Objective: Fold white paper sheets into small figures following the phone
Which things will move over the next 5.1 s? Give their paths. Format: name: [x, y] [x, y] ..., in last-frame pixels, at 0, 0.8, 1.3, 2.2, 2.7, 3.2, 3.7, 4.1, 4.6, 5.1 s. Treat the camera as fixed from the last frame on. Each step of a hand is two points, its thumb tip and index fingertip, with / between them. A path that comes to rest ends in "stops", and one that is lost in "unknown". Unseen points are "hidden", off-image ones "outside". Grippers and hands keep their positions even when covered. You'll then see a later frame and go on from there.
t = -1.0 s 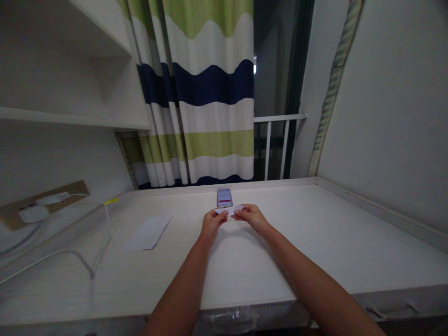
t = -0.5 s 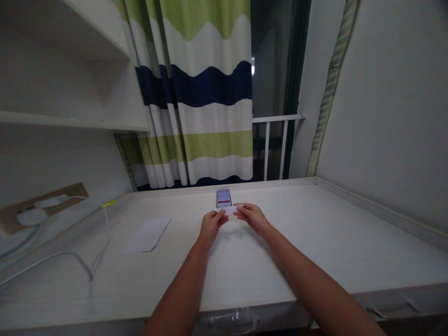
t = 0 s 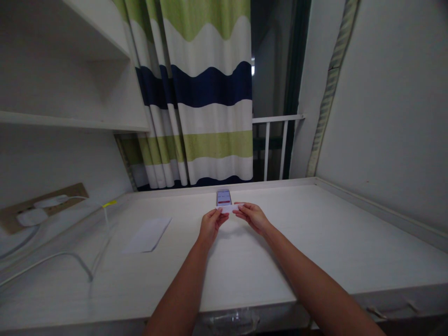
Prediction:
small folded white paper figure: [229, 209] [228, 208] [227, 209] [230, 218] stops
left hand: [223, 208]/[224, 210] [217, 206]/[221, 206] [217, 206]/[220, 206] [226, 210]/[228, 207] [229, 213]/[229, 208] [230, 214]/[229, 207] [230, 215]/[231, 205] [233, 219]/[232, 207] stops
right hand: [237, 207]/[235, 204] [239, 204]/[234, 204] [238, 205]/[234, 206] [231, 219]/[231, 219] [231, 218]/[233, 218] [230, 220]/[233, 218] [231, 218]/[235, 216] stops

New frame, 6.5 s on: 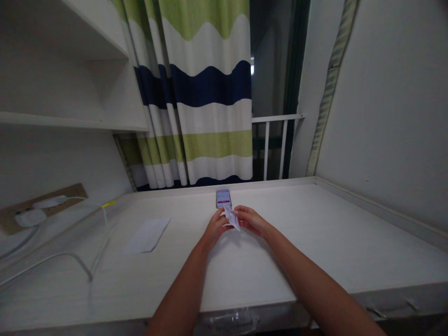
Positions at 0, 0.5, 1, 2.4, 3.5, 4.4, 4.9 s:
small folded white paper figure: [232, 217] [231, 215] [226, 210] [251, 185] [251, 186] stops
left hand: [231, 218]/[231, 209] [231, 218]/[229, 208] [221, 209]/[221, 210] [245, 183]/[246, 184] [244, 184]/[242, 184] [210, 208]/[213, 210] [211, 214]/[214, 215]
right hand: [235, 213]/[236, 213] [236, 210]/[235, 212] [234, 211]/[233, 211] [257, 183]/[258, 183] [260, 183]/[260, 183] [229, 203]/[230, 207] [228, 207]/[229, 210]

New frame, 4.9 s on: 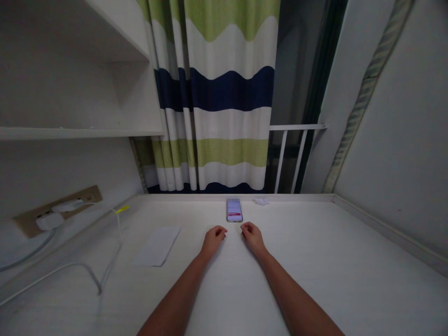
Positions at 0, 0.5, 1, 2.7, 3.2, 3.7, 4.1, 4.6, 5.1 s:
white paper sheet: [157, 246] [157, 246] [166, 240] [235, 222] [241, 229] [241, 234] [241, 236] [243, 242] [244, 230]
left hand: [223, 232]/[226, 233] [180, 235]/[180, 228] [161, 249]/[167, 241] [229, 222]/[231, 223] [233, 229]/[234, 230] [233, 233]/[233, 227] [232, 232]/[234, 232] [242, 239]/[233, 216] [244, 236]/[242, 237]
right hand: [242, 226]/[242, 229] [243, 226]/[242, 229] [244, 226]/[243, 229] [243, 225]/[246, 229] [249, 232]/[251, 234] [252, 235]/[248, 231] [255, 234]/[249, 232] [248, 243]/[248, 239] [251, 236]/[250, 234]

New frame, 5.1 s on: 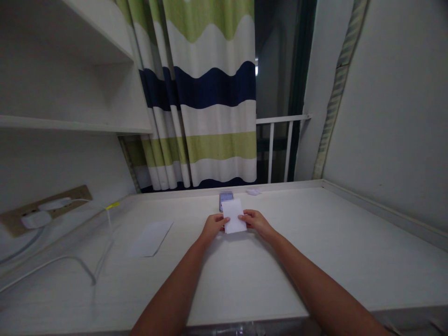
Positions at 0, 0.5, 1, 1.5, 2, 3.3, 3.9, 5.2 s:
left hand: [232, 218]/[231, 221] [231, 217]/[230, 222] [231, 217]/[229, 222] [229, 216]/[228, 221] [229, 216]/[228, 220] [225, 212]/[224, 218] [229, 217]/[227, 223] [231, 224]/[229, 229]

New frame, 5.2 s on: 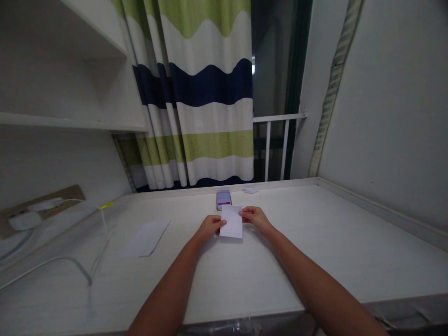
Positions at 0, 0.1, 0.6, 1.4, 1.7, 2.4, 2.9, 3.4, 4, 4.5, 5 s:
left hand: [229, 222]/[226, 227] [229, 223]/[225, 227] [228, 224]/[227, 228] [226, 217]/[225, 219] [226, 217]/[226, 214] [222, 217]/[227, 218] stops
right hand: [238, 214]/[241, 214] [238, 213]/[241, 212] [240, 210]/[242, 210] [237, 213]/[238, 211] [236, 217]/[237, 215] [239, 215]/[234, 215] [235, 217]/[234, 211] [233, 215]/[232, 211] [234, 213]/[235, 215] stops

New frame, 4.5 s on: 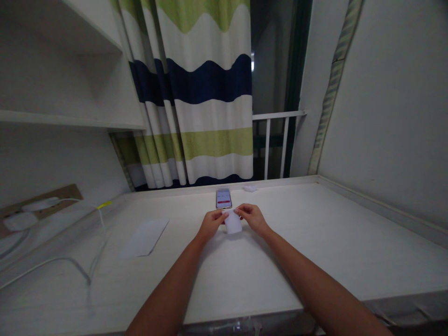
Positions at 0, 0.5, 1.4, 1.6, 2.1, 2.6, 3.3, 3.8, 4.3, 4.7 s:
right hand: [234, 210]/[235, 213] [234, 211]/[234, 213] [234, 211]/[236, 214] [235, 210]/[237, 213] [238, 207]/[239, 210] [240, 205]/[241, 208] [240, 206]/[237, 203] [236, 209]/[232, 205] stops

